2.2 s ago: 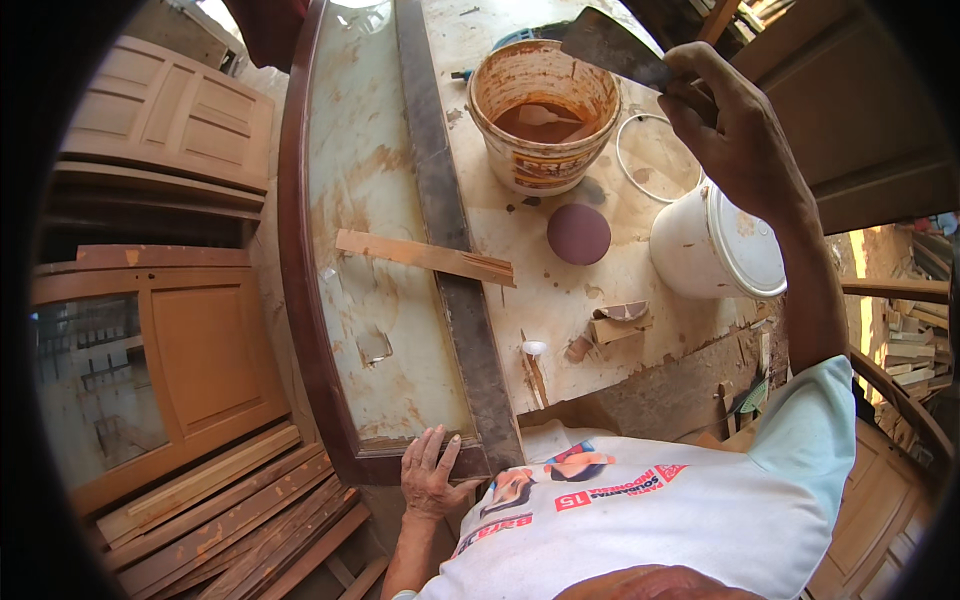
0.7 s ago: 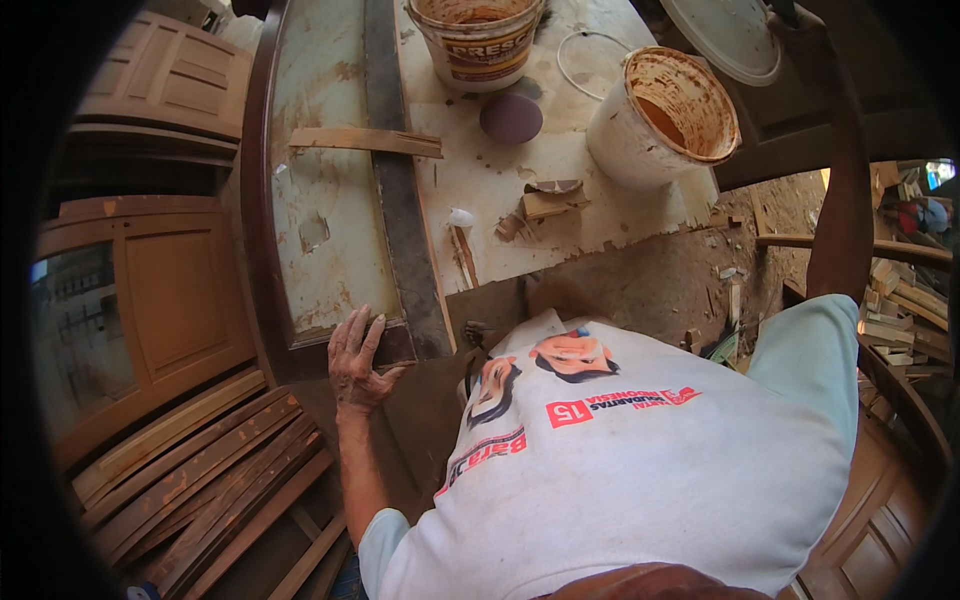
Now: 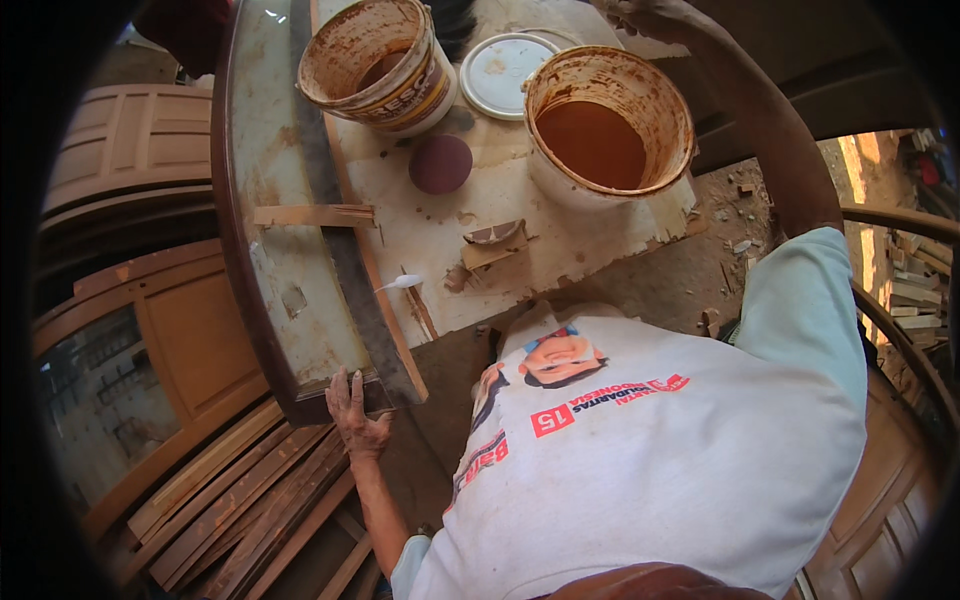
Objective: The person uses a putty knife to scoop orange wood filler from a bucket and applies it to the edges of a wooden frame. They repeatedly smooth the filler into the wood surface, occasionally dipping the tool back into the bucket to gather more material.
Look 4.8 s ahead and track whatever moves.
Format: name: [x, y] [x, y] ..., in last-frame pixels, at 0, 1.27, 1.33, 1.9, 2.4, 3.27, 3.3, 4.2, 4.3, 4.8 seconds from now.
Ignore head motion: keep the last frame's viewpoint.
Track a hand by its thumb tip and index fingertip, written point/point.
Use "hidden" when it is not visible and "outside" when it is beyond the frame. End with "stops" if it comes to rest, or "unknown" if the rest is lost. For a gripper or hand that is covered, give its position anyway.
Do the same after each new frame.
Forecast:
metal putty knife: hidden [590, 167] [589, 160] [590, 157] [635, 118] [708, 198] [703, 206] [409, 419] [397, 414] [400, 410]
left hand: [398, 404]/[358, 372] [411, 407]/[370, 377] [410, 406]/[370, 377] [404, 404]/[364, 372] [397, 408]/[358, 376] [371, 409]/[333, 379] [369, 407]/[331, 378] [358, 405]/[342, 380] stops
right hand: [607, 12]/[613, 18] [597, 174]/[598, 171] [598, 169]/[594, 165] [601, 170]/[605, 163] [649, 124]/[670, 135] [718, 212]/[706, 215] [713, 224]/[699, 225] [413, 436]/[411, 415] [406, 434]/[404, 415] [404, 429]/[408, 413]

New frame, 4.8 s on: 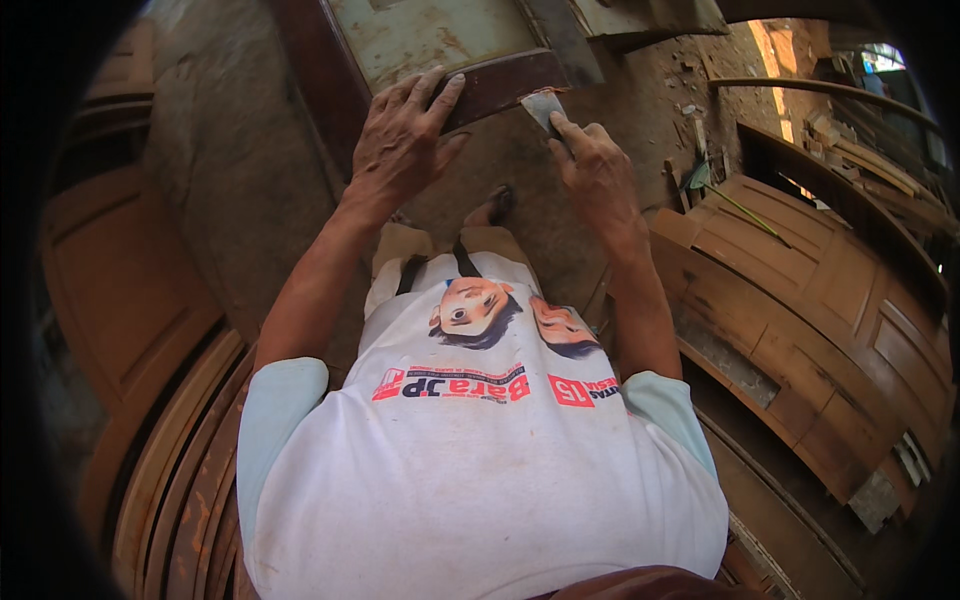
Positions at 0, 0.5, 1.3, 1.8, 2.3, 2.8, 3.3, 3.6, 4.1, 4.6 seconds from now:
metal putty knife: [550, 117] [566, 110] [529, 121] [569, 115] [566, 112] [545, 110] [566, 122] [531, 140] [510, 126] [510, 128]
right hand: [555, 146]/[558, 123] [568, 136]/[571, 112] [530, 160]/[536, 131] [576, 138]/[570, 115] [579, 136]/[578, 115] [557, 137]/[558, 123] [564, 149]/[571, 126] [520, 156]/[528, 134] [493, 125]/[508, 107] [489, 134]/[501, 128]

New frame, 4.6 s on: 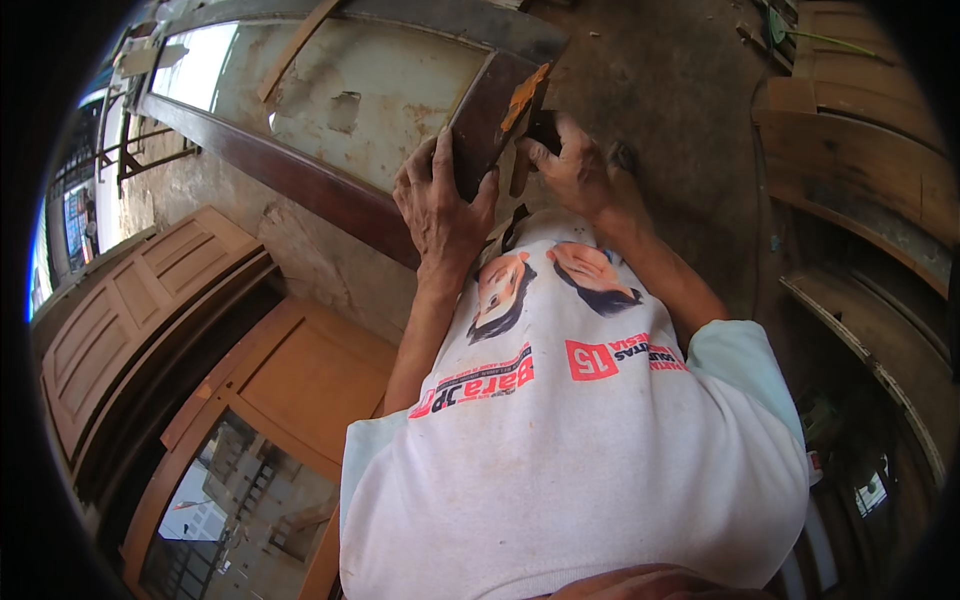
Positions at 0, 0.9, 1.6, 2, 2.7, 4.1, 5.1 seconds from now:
metal putty knife: [537, 127] [577, 57] [519, 69] [515, 77] [521, 68] [615, 44] [536, 61]
left hand: [488, 176]/[448, 131] [499, 168]/[451, 130] [447, 152]/[415, 166] [443, 156]/[414, 168] [436, 163]/[414, 170] [452, 171]/[424, 162] [459, 179]/[417, 161]
right hand: [522, 148]/[531, 131] [604, 65]/[592, 51] [501, 64]/[487, 55] [491, 75]/[475, 66] [497, 66]/[484, 51] [628, 31]/[598, 55] [546, 87]/[530, 47]

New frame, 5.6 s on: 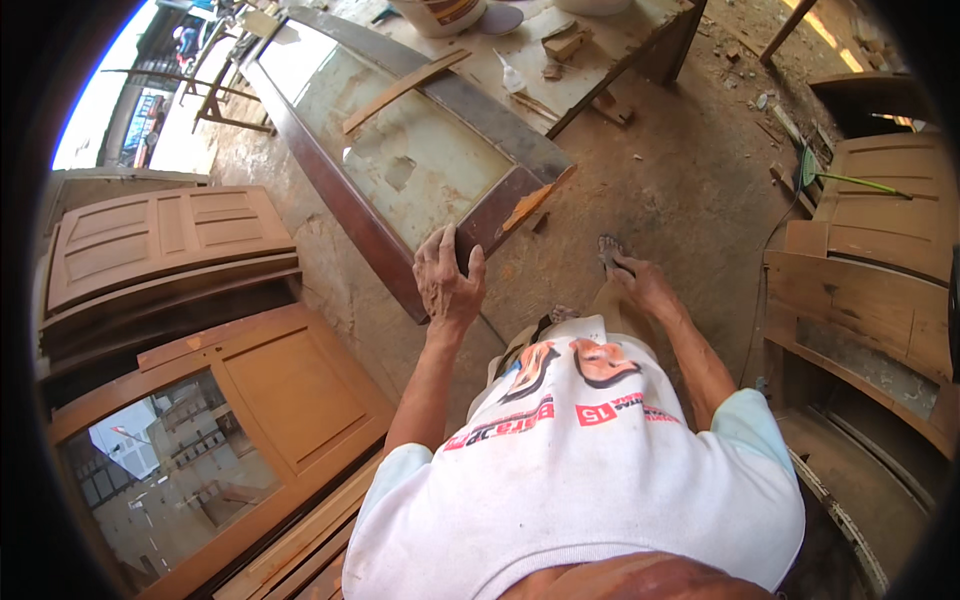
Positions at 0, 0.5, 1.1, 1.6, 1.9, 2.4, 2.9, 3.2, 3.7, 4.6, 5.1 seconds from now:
metal putty knife: [614, 258] [608, 186] [590, 180] [578, 194] [553, 215] [523, 221] [529, 239] [551, 225] [498, 253] [530, 244] [578, 184]
left hand: [479, 248]/[454, 222] [476, 251]/[452, 226] [473, 258]/[448, 227] [469, 264]/[451, 219] stops
right hand: [616, 272]/[613, 255] [614, 193]/[609, 194] [600, 190]/[600, 183] [580, 210]/[581, 199] [547, 235]/[547, 226] [511, 238]/[520, 222] [524, 258]/[534, 239] [551, 255]/[558, 231] [520, 273]/[518, 259] [535, 262]/[528, 260] [580, 208]/[583, 182]

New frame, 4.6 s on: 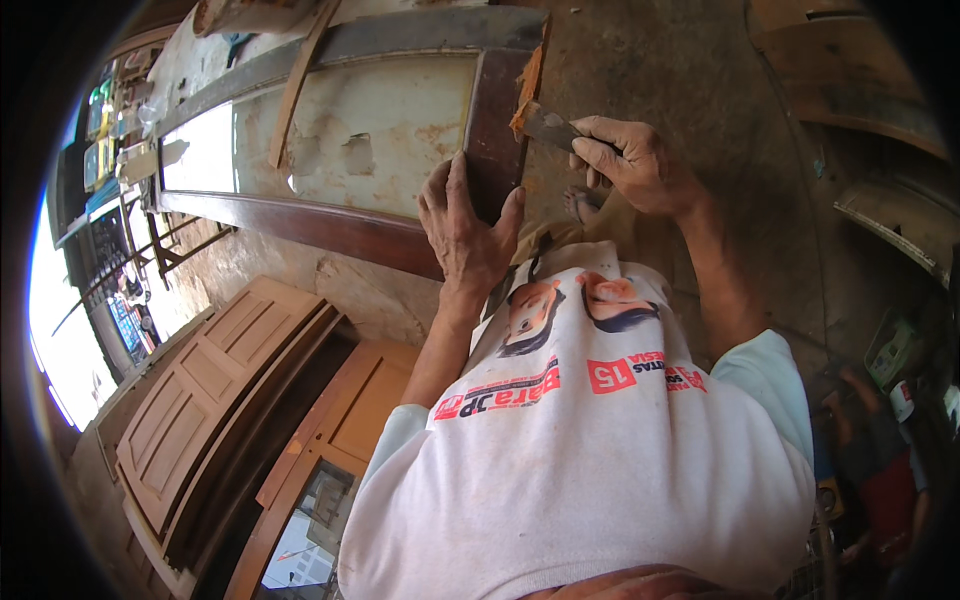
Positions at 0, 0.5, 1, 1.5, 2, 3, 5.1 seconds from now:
metal putty knife: [555, 130] [560, 37] [572, 51] [597, 23] [575, 10] [580, 37] [529, 134]
left hand: [514, 196]/[459, 154] [510, 197]/[458, 156] [513, 196]/[460, 156] [511, 194]/[459, 156] [511, 195]/[460, 157] [505, 196]/[454, 156] [496, 215]/[449, 154]
right hand: [576, 145]/[564, 149] [580, 61]/[564, 31] [620, 87]/[587, 61] [619, 38]/[619, 35] [595, 17]/[597, 4] [603, 52]/[594, 44] [532, 159]/[535, 116]

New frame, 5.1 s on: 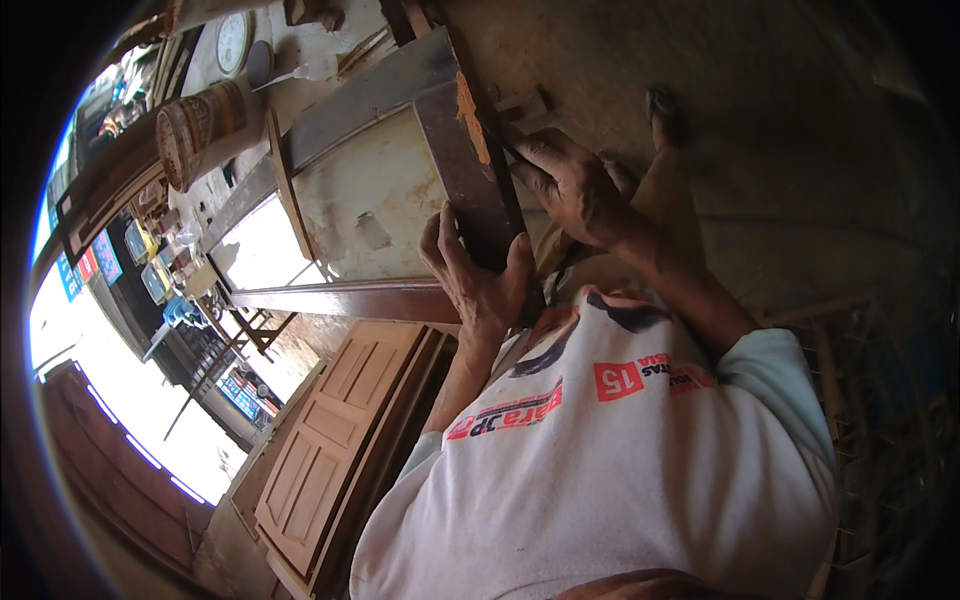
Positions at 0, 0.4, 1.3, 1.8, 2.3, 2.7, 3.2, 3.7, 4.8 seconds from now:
metal putty knife: [511, 151] [648, 103] hidden outside hidden hidden hidden outside outside
left hand: [519, 241]/[444, 205] [533, 244]/[456, 212] [559, 234]/[484, 200] [504, 200]/[469, 207] [477, 202]/[467, 220] [472, 204]/[469, 225] [471, 207]/[470, 228] [475, 220]/[472, 234] [475, 226]/[472, 235]
right hand: [528, 174]/[508, 131] [659, 131]/[649, 125] unknown

